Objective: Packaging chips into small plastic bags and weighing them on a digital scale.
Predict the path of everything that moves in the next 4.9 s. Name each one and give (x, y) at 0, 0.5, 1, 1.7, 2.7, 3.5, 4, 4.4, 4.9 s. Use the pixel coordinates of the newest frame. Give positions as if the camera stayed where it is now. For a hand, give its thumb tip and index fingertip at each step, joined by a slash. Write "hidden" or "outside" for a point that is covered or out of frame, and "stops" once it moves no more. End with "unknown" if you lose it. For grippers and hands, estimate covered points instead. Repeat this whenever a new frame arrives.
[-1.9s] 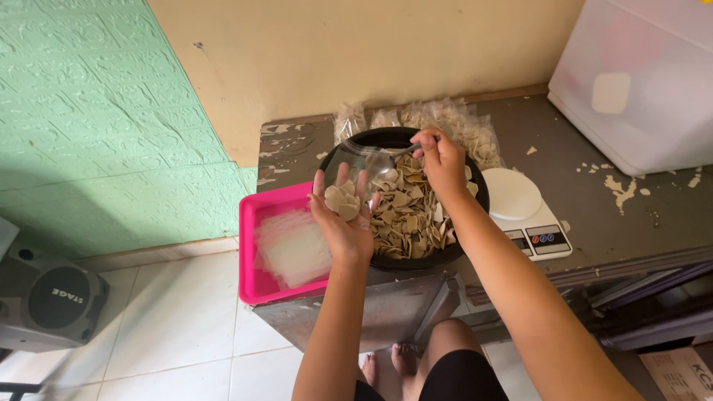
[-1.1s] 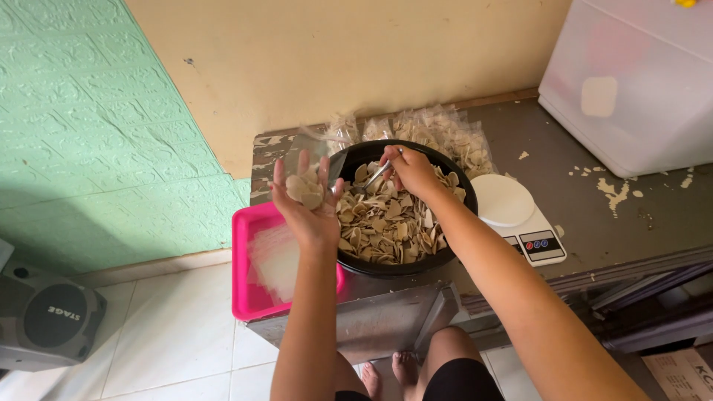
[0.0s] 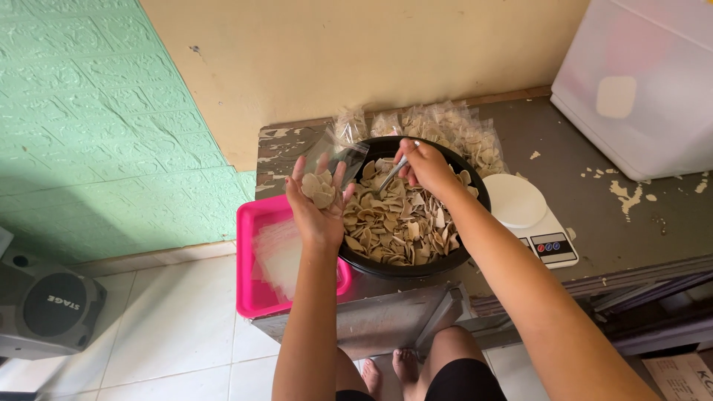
metal spoon: (390, 176) (388, 182) (392, 178) (409, 170) (416, 136) (380, 172) (378, 176) (376, 179) (374, 181)
right hand: (406, 140)/(396, 162) (396, 151)/(389, 170) (404, 145)/(395, 165) (442, 129)/(426, 149) (481, 115)/(451, 121) (394, 144)/(388, 160) (396, 147)/(387, 164) (392, 149)/(384, 167) (388, 148)/(380, 168)

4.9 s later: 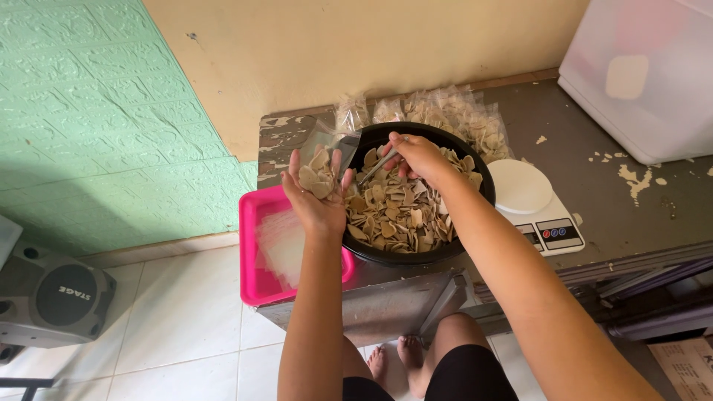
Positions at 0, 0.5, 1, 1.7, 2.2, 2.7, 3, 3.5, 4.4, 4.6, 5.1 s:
small clear plastic bag of chips: (324, 163) (324, 162) (325, 163) (335, 163) (349, 164) (340, 162) (314, 162) (319, 165) stops
metal spoon: (377, 167) (381, 171) (388, 169) (422, 130) (416, 127) (398, 124) (409, 110) (388, 149) (380, 162) (379, 168) (374, 165)
left hand: (282, 173)/(296, 153) (281, 172)/(295, 152) (283, 173)/(296, 152) (293, 164)/(311, 147) (308, 158)/(328, 145) (299, 161)/(320, 145) (275, 177)/(288, 155) (279, 175)/(288, 156) stops
right hand: (391, 133)/(383, 154) (395, 132)/(388, 155) (403, 127)/(394, 150) (475, 98)/(450, 115) (476, 95)/(452, 111) (453, 98)/(430, 107) (472, 97)/(446, 102) (409, 122)/(402, 132) (391, 132)/(384, 150) (389, 138)/(380, 154) (393, 134)/(382, 147)

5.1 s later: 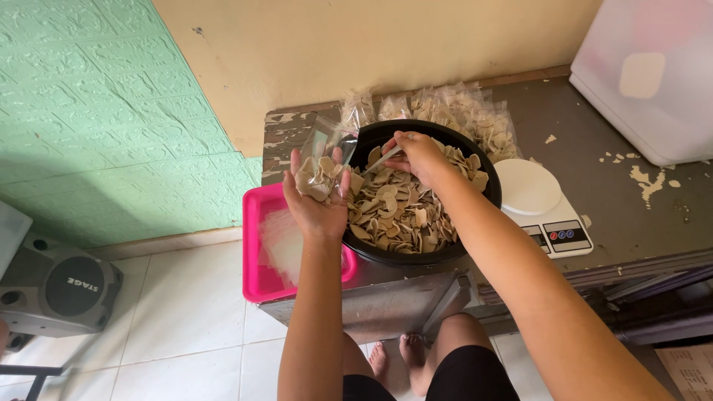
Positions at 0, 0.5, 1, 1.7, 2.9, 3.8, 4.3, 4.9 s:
metal spoon: (379, 163) (383, 156) (411, 139) (402, 97) (392, 96) (418, 156) (418, 163) (419, 144)
left hand: (284, 170)/(294, 151) (282, 171)/(292, 152) (287, 167)/(296, 150) (295, 162)/(307, 145) (288, 169)/(297, 151) stops
right hand: (398, 131)/(387, 144) (410, 124)/(397, 137) (460, 110)/(443, 121) (450, 52)/(434, 70) (444, 55)/(429, 63) (451, 117)/(437, 134) (442, 125)/(433, 141) (453, 105)/(442, 120)

